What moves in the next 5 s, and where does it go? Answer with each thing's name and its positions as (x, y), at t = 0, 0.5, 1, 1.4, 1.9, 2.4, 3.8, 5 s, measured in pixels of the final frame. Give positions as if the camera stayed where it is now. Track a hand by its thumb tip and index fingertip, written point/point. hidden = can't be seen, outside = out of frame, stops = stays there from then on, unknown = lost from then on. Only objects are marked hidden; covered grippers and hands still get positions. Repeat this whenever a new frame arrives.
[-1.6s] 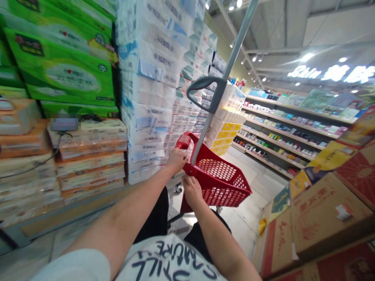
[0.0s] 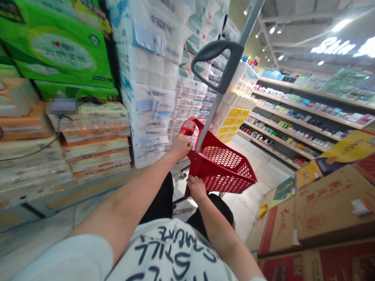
crumpled whitish cloth: (189, 179) (191, 171) (201, 162) (201, 162) (201, 162) (201, 163) (199, 164) (195, 160)
left hand: (193, 142)/(190, 148) (191, 147)/(193, 144) (169, 198)/(172, 195) (171, 203)/(170, 204) (170, 188)/(169, 190) (159, 172)/(161, 168) (116, 180)/(120, 177) (193, 144)/(188, 149)
right hand: (190, 182)/(186, 179) (192, 177)/(187, 172) (202, 162)/(204, 156) (202, 163)/(204, 157) (203, 164)/(204, 157) (203, 164)/(204, 157) (202, 165)/(202, 157) (197, 165)/(191, 161)

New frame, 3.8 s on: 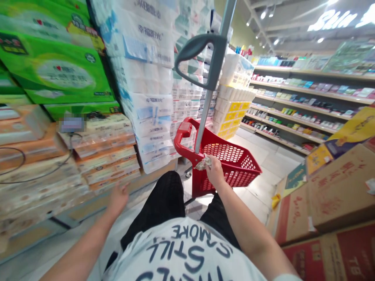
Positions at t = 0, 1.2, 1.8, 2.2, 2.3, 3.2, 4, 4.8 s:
crumpled whitish cloth: (204, 163) (200, 159) (199, 161) (196, 161) (197, 169) (192, 173) (193, 174) (193, 181)
left hand: (129, 187)/(132, 184) (195, 144)/(192, 150) stops
right hand: (207, 163)/(206, 156) (202, 164)/(196, 161) (200, 164)/(197, 163) (197, 168)/(193, 165) (197, 173)/(194, 172) (194, 176)/(191, 173) (195, 178)/(191, 174) (194, 186)/(191, 185)

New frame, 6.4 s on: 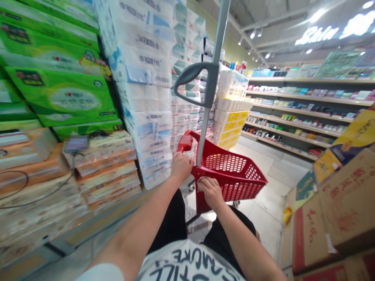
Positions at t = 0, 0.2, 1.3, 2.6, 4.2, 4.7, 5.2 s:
crumpled whitish cloth: (200, 183) (201, 180) (202, 139) (197, 162) (197, 163) (197, 163) (193, 159)
left hand: (195, 158)/(192, 164) (195, 158)/(191, 164) (193, 158)/(190, 164) (189, 161)/(193, 152) (192, 165)/(192, 165) (192, 165)/(192, 164) unknown
right hand: (202, 186)/(197, 183) (203, 183)/(197, 179) (209, 137)/(206, 129) (196, 162)/(197, 158) unknown

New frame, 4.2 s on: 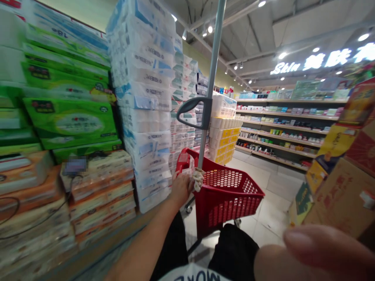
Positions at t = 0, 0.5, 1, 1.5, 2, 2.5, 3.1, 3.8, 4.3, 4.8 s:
red shopping cart with gray pole: (220, 190) (219, 189) (218, 187) (218, 185) (219, 185) (217, 181) (211, 180) (209, 179) (213, 180) (216, 181)
crumpled whitish cloth: (197, 180) (198, 179) (195, 174) (200, 189) (202, 187) (199, 176) (214, 184) (212, 187) (203, 187) (205, 202)

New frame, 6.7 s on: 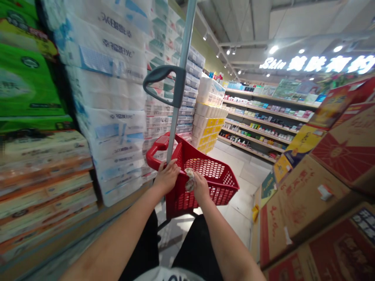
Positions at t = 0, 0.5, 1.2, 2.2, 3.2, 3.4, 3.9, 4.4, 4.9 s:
crumpled whitish cloth: (190, 180) (194, 181) (189, 185) (183, 192) (181, 197) (181, 198) (180, 196) (180, 199) (179, 199)
right hand: (195, 179)/(190, 171) (198, 184)/(196, 174) (195, 187)/(192, 180) (187, 195)/(183, 189) (186, 201)/(180, 195) (185, 202)/(180, 196) (185, 200)/(179, 193) (187, 202)/(184, 186) (184, 199)/(178, 194)

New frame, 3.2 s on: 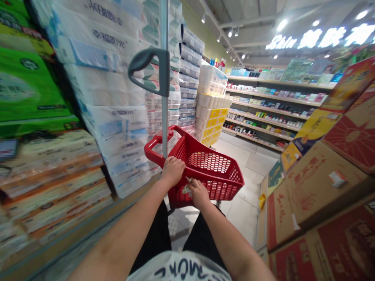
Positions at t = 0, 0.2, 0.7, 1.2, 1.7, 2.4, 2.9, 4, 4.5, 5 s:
crumpled whitish cloth: (187, 188) (188, 189) (187, 187) (186, 190) (185, 189) (194, 192) (199, 186) (198, 178) (200, 181) (199, 176)
right hand: (192, 191)/(186, 186) (192, 192)/(186, 187) (191, 190)/(185, 184) (194, 192)/(189, 178) (191, 190)/(184, 185) (196, 191)/(192, 189) (204, 187)/(198, 184) (204, 184)/(197, 176) (205, 185)/(199, 179) unknown

